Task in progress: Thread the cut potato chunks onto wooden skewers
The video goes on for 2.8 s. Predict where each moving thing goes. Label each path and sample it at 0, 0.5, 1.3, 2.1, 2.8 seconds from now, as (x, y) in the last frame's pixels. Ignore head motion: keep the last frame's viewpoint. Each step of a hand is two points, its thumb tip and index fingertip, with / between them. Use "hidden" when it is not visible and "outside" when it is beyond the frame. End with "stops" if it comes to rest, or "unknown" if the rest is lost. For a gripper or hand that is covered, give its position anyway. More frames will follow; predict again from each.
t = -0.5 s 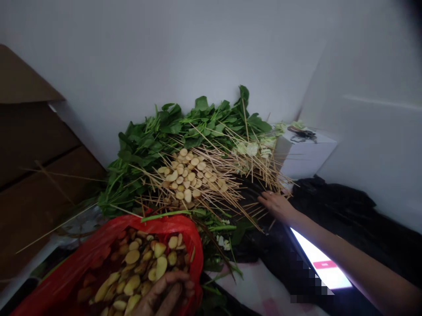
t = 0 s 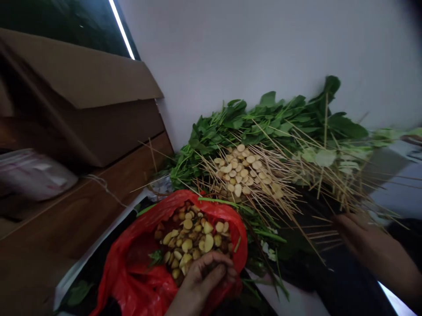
wooden skewer: hidden (262, 236) (226, 253) (228, 253) (225, 249)
left hand: (224, 264)/(228, 266) (170, 223)/(174, 222) (182, 213)/(177, 211) (196, 232)/(190, 226) unknown
right hand: (339, 231)/(329, 223) (280, 258)/(261, 241) (247, 264)/(232, 251) (252, 263)/(234, 250) (251, 268)/(233, 251)

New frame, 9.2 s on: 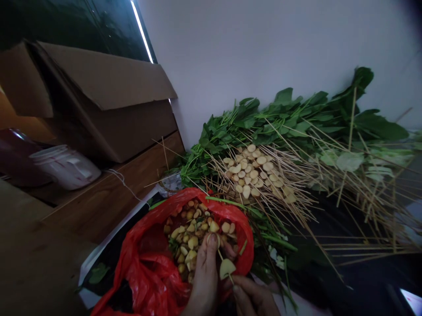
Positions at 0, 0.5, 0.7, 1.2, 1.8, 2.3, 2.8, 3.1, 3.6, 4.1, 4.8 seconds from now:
wooden skewer: hidden (232, 273) (231, 269) (232, 262) (233, 238) (229, 252) (229, 259) (231, 259) (234, 244) (225, 251) (242, 238)
half-round potato slice: hidden (227, 262) (226, 259) (228, 256) (227, 230) (222, 236) (223, 242) (225, 243) (237, 245) (226, 252) (243, 238)
round potato slice: (217, 241) (215, 239) (212, 238) (215, 236) (221, 221) (216, 224) (218, 231) (221, 232) (230, 233) (217, 239) (235, 226)
left hand: (213, 233)/(229, 251) (210, 232)/(225, 247) (208, 229)/(221, 245) (209, 230)/(225, 243) (218, 212)/(228, 222) (212, 211)/(223, 220) (216, 218)/(227, 235) (220, 220)/(229, 236) (230, 224)/(240, 236) (191, 223)/(191, 219) (188, 227)/(192, 221)

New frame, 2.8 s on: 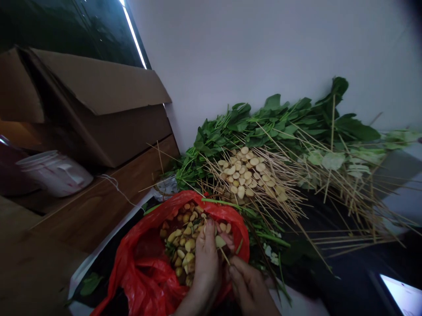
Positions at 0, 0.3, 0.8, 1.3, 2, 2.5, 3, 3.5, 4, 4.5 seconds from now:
wooden skewer: (226, 258) (228, 258) (231, 243) (222, 251) (238, 237) (230, 246) (224, 252) (225, 254) stops
half-round potato slice: (220, 242) (222, 243) (233, 244) (223, 251) (239, 237) (231, 247) (226, 254) stops
round potato slice: (215, 231) (218, 232) (227, 232) (215, 239) (231, 226) (223, 235) (217, 242) stops
left hand: (213, 218)/(224, 234) (216, 220)/(226, 236) (226, 223)/(236, 235) (188, 226)/(188, 222) (185, 230)/(189, 224) (200, 215)/(203, 212) unknown
right hand: (231, 266)/(222, 280) (231, 266)/(221, 278) (234, 251)/(223, 253) (225, 254)/(228, 274) (243, 241)/(240, 255) (234, 255)/(231, 272) (229, 261)/(222, 275) (229, 261)/(220, 275) (228, 262)/(223, 281) (228, 268)/(223, 276)

